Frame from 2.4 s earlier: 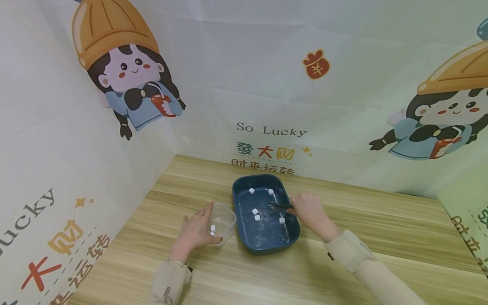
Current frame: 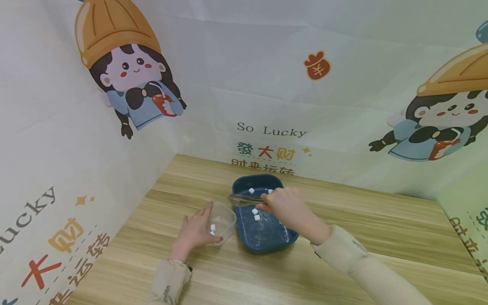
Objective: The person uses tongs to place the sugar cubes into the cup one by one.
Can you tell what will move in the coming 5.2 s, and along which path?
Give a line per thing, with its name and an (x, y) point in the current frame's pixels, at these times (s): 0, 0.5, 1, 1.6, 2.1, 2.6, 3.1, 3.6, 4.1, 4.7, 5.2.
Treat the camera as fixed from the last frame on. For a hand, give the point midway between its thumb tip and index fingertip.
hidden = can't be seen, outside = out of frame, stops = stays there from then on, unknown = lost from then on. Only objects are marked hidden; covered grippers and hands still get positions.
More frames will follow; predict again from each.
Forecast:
metal tongs: (248, 200) (237, 206) (233, 211) (237, 210) (240, 209) (244, 210) (249, 209) (256, 210) (264, 206) (275, 205) (279, 210)
right hand: (258, 205) (247, 206) (242, 209) (245, 210) (248, 210) (253, 211) (258, 209) (263, 210) (268, 206) (279, 206) (282, 208)

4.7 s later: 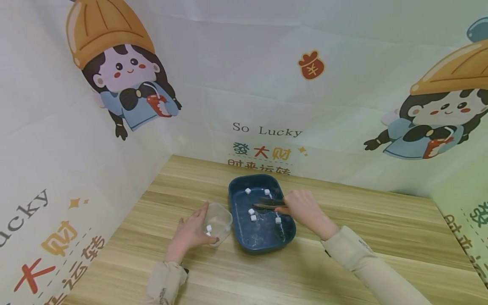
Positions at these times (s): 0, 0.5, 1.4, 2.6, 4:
metal tongs: (271, 205) (275, 210) (277, 217) (278, 220) (281, 212)
right hand: (275, 206) (278, 208) (277, 211) (278, 215) (283, 215)

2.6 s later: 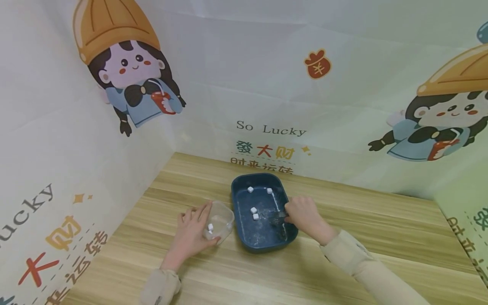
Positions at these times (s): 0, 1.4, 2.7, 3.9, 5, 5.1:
metal tongs: (281, 219) (284, 211) (311, 192) (268, 194) (244, 206) (244, 207)
white sugar cube: hidden hidden (290, 173) (243, 184) hidden hidden
right hand: (281, 214) (285, 214) (309, 199) (270, 199) (251, 211) (250, 210)

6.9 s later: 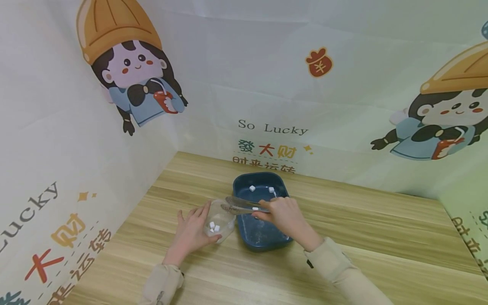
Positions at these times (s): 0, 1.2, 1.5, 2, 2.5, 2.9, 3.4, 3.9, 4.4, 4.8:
metal tongs: (244, 207) (264, 198) (270, 197) (274, 199) (274, 205) (273, 211) stops
right hand: (249, 208) (268, 200) (274, 202) (279, 204) (279, 207) (277, 209) (274, 213) stops

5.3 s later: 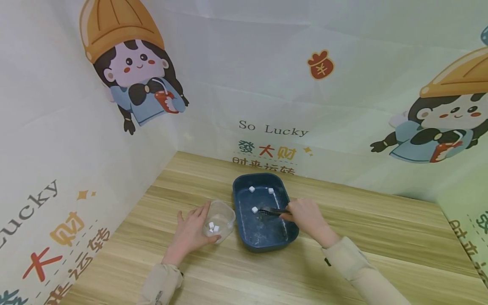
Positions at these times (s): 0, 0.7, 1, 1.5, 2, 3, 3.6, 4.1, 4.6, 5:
metal tongs: (275, 212) (284, 201) (286, 198) (281, 195) (263, 197) (234, 205) (235, 206) (238, 206) (242, 207) (252, 206)
right hand: (278, 213) (285, 204) (287, 201) (284, 199) (269, 202) (245, 207) (245, 207) (248, 208) (253, 209) (261, 208)

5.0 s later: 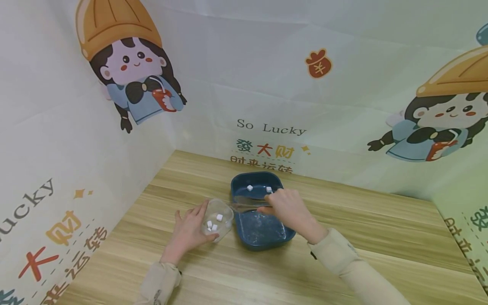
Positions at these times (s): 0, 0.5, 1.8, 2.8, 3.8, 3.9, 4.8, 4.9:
metal tongs: (250, 204) (260, 201) (270, 185) (274, 183) (273, 188) stops
right hand: (259, 207) (268, 204) (270, 185) (270, 181) (270, 183) (270, 183) (273, 188) (275, 189)

